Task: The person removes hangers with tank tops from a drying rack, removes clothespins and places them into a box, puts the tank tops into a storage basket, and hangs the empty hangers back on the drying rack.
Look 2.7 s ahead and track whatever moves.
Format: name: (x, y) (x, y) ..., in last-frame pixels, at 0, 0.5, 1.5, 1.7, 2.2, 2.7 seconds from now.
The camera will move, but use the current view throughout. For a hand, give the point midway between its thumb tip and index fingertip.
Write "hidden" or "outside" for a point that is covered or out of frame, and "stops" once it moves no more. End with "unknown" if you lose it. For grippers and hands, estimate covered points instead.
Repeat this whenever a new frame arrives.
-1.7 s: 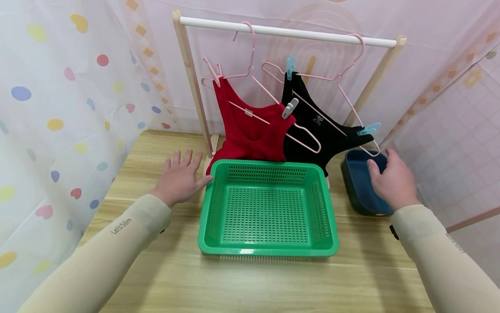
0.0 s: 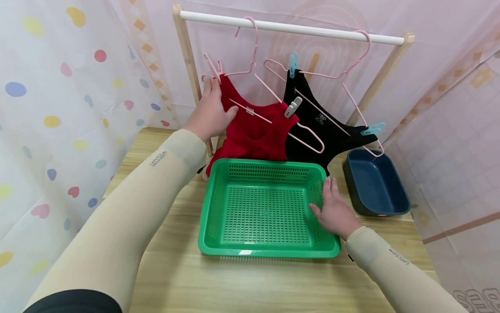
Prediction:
red tank top clipped to a pink hanger: (254, 130) (255, 131) (261, 132) (264, 130) (267, 126) (268, 125)
left hand: (215, 92) (211, 84) (220, 84) (219, 83) (218, 77) (218, 72)

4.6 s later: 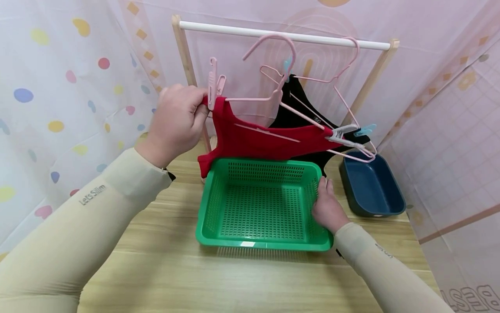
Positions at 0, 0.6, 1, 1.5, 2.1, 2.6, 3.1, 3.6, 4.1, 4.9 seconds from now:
red tank top clipped to a pink hanger: (263, 141) (272, 152) (269, 166) (264, 173) (257, 179) (255, 181) (250, 184) stops
left hand: (195, 106) (203, 118) (206, 143) (201, 162) (196, 178) (197, 183) (200, 188) (201, 192) (204, 189) (203, 189)
right hand: (309, 187) (309, 187) (306, 192) (301, 201) (302, 188) (309, 182) (305, 172) (280, 161) (258, 159) (257, 165)

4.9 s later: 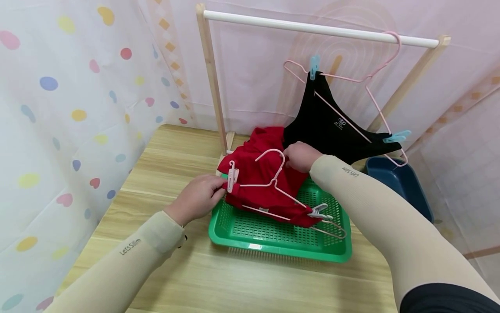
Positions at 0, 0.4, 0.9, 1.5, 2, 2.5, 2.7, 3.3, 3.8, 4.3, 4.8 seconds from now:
right hand: (273, 165) (272, 162) (270, 153) (273, 169) (272, 182) (260, 156) (260, 159) (263, 157) (266, 156) (271, 172) (270, 182)

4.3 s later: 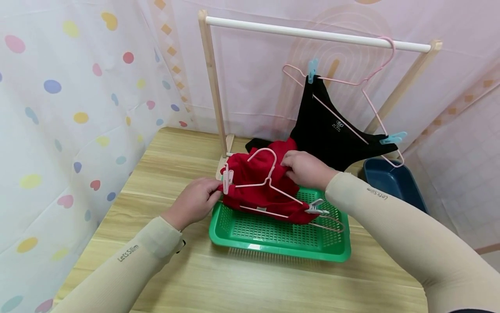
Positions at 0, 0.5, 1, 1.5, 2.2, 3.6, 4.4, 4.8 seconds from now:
right hand: (271, 173) (269, 183) (264, 164) (268, 163) (268, 161) (271, 194) (257, 164) (257, 162)

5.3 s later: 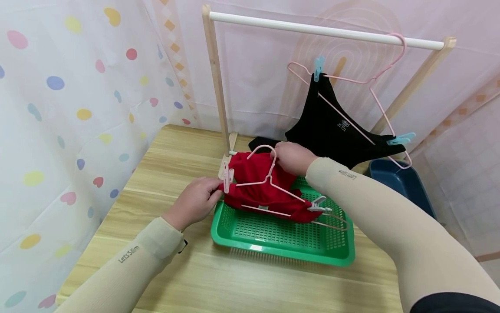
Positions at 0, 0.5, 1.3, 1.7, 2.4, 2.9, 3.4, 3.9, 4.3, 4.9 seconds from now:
red tank top clipped to a pink hanger: (264, 188) (266, 190) (271, 194) (272, 195) (275, 197) (270, 193) (268, 194) (268, 193) (270, 194) (280, 197)
green plastic basket: (284, 217) (286, 222) (291, 227) (293, 229) (292, 227) (287, 216) stops
left hand: (213, 191) (214, 192) (218, 193) (218, 195) (221, 192) (219, 189) (219, 189) (219, 188) (220, 189) (228, 191)
right hand: (262, 161) (267, 160) (272, 151) (280, 160) (317, 180) (301, 166) (253, 172) (253, 165) (267, 168) (303, 180)

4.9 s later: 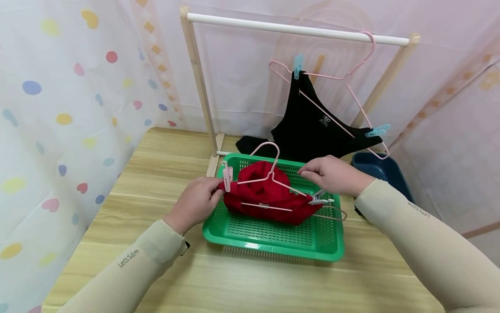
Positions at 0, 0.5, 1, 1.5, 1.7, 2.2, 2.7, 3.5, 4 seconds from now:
right hand: (288, 175) (304, 184) (305, 189) (308, 187) (310, 187) stops

